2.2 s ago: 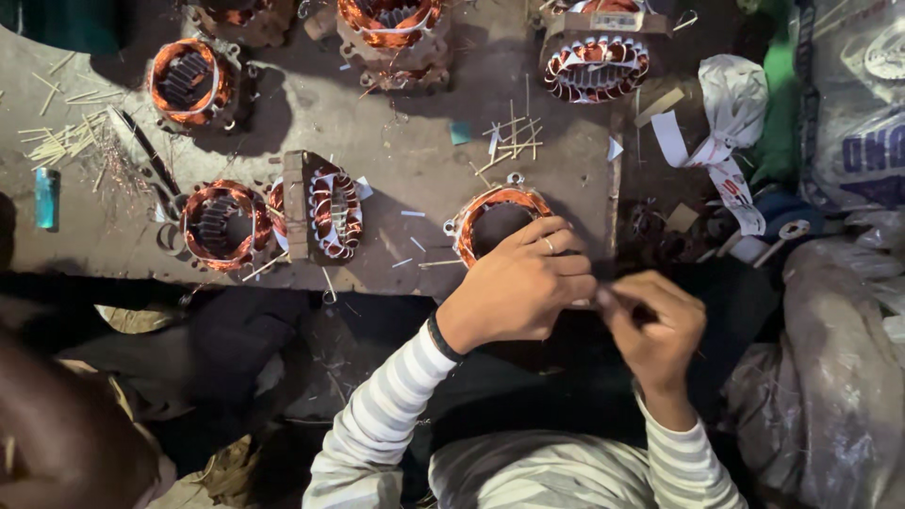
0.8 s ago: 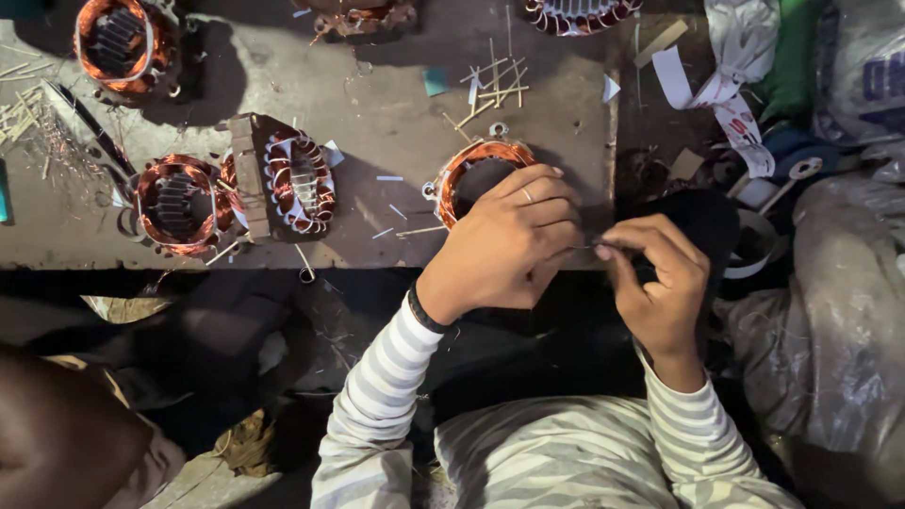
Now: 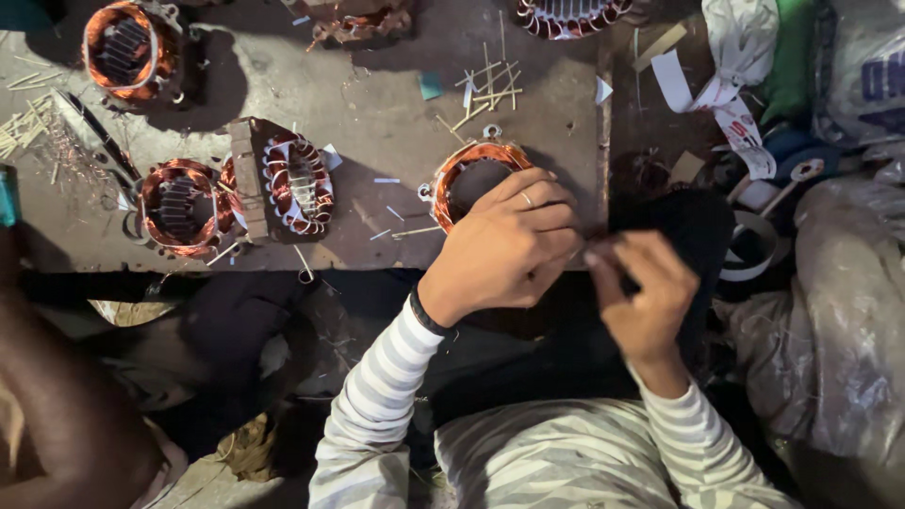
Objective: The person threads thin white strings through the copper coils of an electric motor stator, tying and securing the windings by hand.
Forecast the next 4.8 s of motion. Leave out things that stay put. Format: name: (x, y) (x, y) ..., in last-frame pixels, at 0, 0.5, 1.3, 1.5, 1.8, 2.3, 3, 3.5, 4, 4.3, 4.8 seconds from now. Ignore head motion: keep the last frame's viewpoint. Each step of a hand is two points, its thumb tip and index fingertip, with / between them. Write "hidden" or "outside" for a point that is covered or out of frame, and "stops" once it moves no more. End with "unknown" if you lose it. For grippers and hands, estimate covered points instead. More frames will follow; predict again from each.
left hand: (558, 263)/(572, 247) (558, 268)/(574, 251) (560, 280)/(566, 254) (562, 282)/(564, 250) (558, 275)/(565, 253) (556, 271)/(564, 259) (555, 280)/(558, 269) (558, 279)/(564, 266) (550, 286)/(585, 235) (552, 284)/(587, 235) (491, 321)/(474, 297)
right hand: (595, 253)/(602, 244) (595, 261)/(599, 252) (721, 226)/(720, 224) (607, 277)/(621, 251) (594, 265)/(606, 252) (589, 269)/(598, 263) (587, 266)/(593, 254) (569, 306)/(572, 290) (574, 263)/(581, 250) (577, 255)/(571, 267) (614, 231)/(577, 207)

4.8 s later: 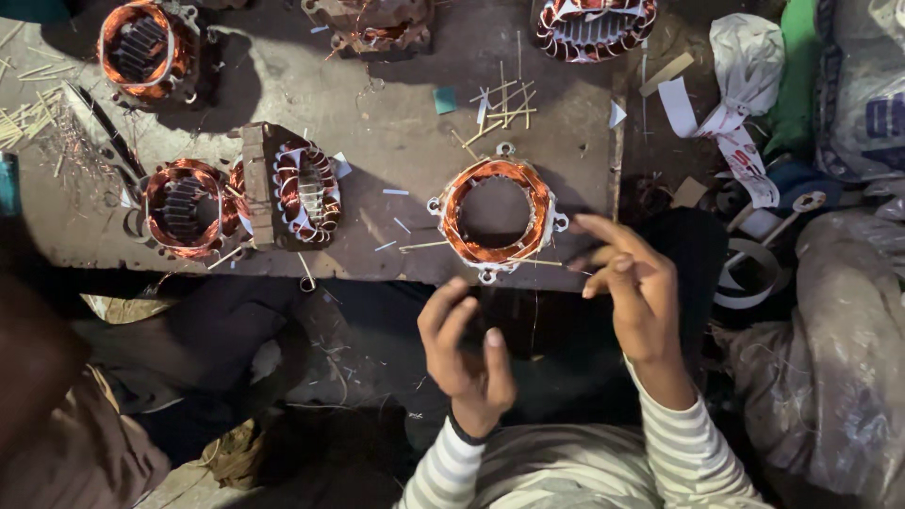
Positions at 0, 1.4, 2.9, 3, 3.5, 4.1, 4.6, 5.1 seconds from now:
copper-wound motor stator: (496, 212) (500, 204) (490, 204) (487, 201) (487, 209) (481, 204) (488, 200) (479, 207)
left hand: (498, 331)/(483, 306) (475, 270)/(489, 245) (518, 244)/(517, 235) (516, 243)/(512, 241) (522, 252)/(516, 241) (521, 251)/(515, 233) (503, 268)/(506, 235) (466, 301)/(474, 265)
right hand: (623, 248)/(586, 225) (543, 251)/(530, 232) (564, 175)/(547, 179) (566, 171)/(553, 179) (522, 220)/(510, 199) (562, 205)/(540, 199) (556, 197)/(547, 196) (529, 122)/(523, 104)

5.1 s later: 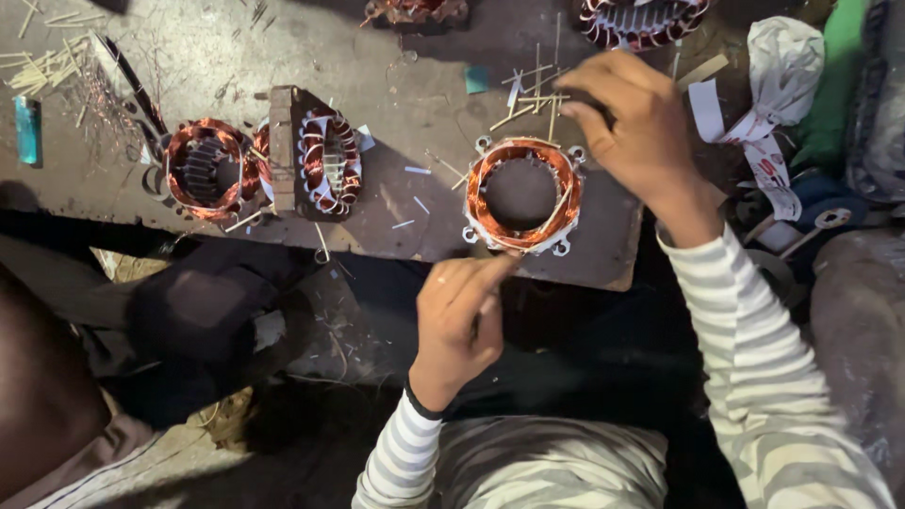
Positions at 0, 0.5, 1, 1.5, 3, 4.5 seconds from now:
thin cream insulating sleeve: (544, 98) (558, 96) (714, 292) (689, 308) hidden (596, 231)
left hand: (487, 285)/(502, 249) (517, 286)/(506, 269) (587, 309)/(593, 297) (600, 320)/(605, 306) (604, 325)/(621, 301) (588, 277)/(582, 229)
right hand: (570, 108)/(567, 89) (600, 89)/(596, 81) (696, 279)/(708, 269) (671, 300)/(691, 295) (594, 302)/(603, 287) (657, 214)/(653, 202)

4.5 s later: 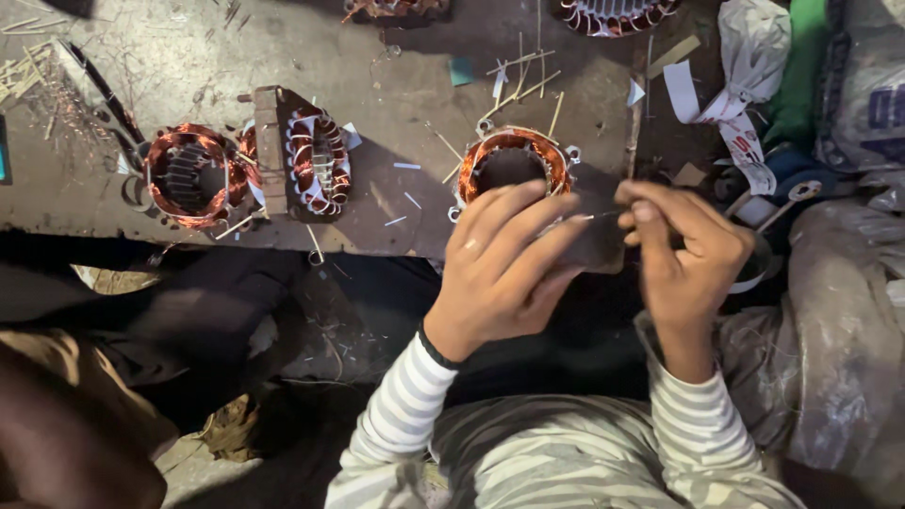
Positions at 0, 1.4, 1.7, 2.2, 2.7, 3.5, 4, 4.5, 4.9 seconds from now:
left hand: (574, 262)/(565, 215) (578, 258)/(599, 233) (570, 259)/(591, 239) (571, 260)/(595, 244) (571, 263)/(598, 245) (569, 262)/(587, 254) (574, 264)/(591, 256) (588, 274)/(595, 252) (576, 263)/(587, 247)
right hand: (640, 194)/(636, 181) (604, 254)/(613, 245) (613, 261)/(615, 257) (606, 258)/(613, 249) (615, 261)/(621, 256) (606, 273)/(613, 267) (612, 277)/(615, 269) (616, 283)/(643, 252) (629, 260)/(635, 248)

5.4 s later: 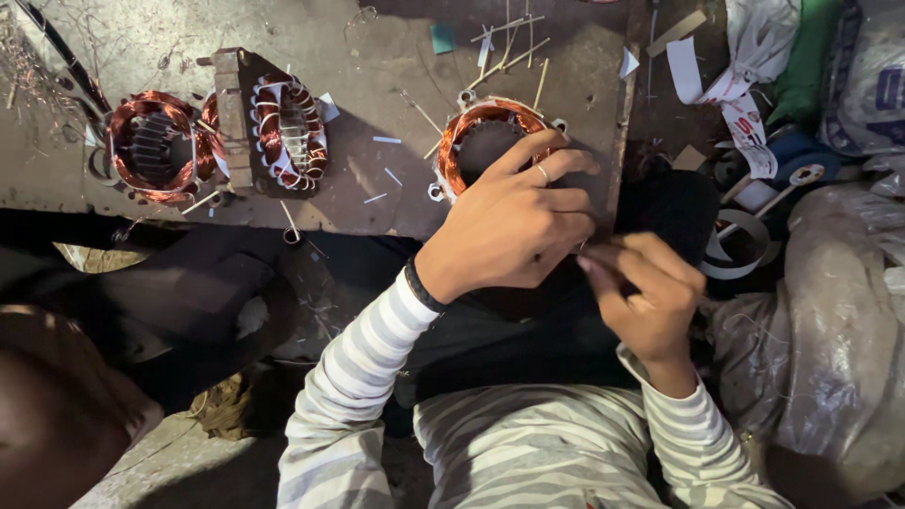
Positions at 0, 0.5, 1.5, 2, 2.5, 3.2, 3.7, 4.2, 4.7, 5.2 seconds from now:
copper-wound motor stator: (495, 151) (497, 151) (503, 154) (493, 154) (493, 154) (504, 143) (510, 147) stops
thin cream insulating sleeve: hidden hidden hidden hidden (552, 218) (547, 228) (530, 185) (533, 185) (532, 202) (517, 200)
left hand: (574, 245)/(573, 234) (568, 249)/(566, 237) (579, 252)/(588, 236) (547, 266)/(604, 211) (525, 279)/(442, 235) (500, 231)/(515, 207) (492, 226)/(511, 200) (500, 228)/(525, 200) (530, 210)/(519, 201) (537, 207)/(535, 189)
right hand: (601, 252)/(604, 243) (595, 261)/(605, 251) (572, 279)/(590, 274) (601, 227)/(588, 238) (632, 143)/(583, 103) (579, 224)/(579, 223) (549, 202)/(547, 200) (588, 180)/(576, 179) (605, 176)/(600, 178) (595, 182)/(592, 183)

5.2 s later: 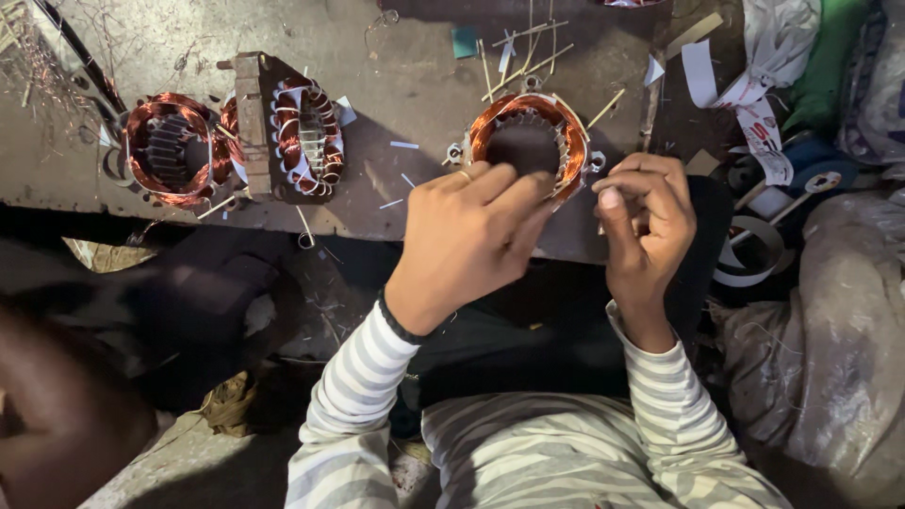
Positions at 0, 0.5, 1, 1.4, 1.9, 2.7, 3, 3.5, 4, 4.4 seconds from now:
thin cream insulating sleeve: (528, 204) (514, 201) hidden hidden hidden hidden hidden (539, 196) stops
left hand: (547, 212)/(546, 194) (488, 208)/(487, 190) (487, 191)/(493, 164) (505, 184)/(497, 171) (464, 198)/(490, 169) (491, 209)/(504, 195) (482, 221)/(504, 200) (483, 227)/(511, 192) stops
right hand: (605, 188)/(602, 189) (528, 199)/(527, 180) (524, 209)/(524, 193) (526, 207)/(527, 191) (524, 204)/(528, 198) (526, 207)/(529, 198) (534, 214)/(529, 192) (555, 187)/(551, 167) (586, 179)/(583, 162) (567, 195)/(570, 183)

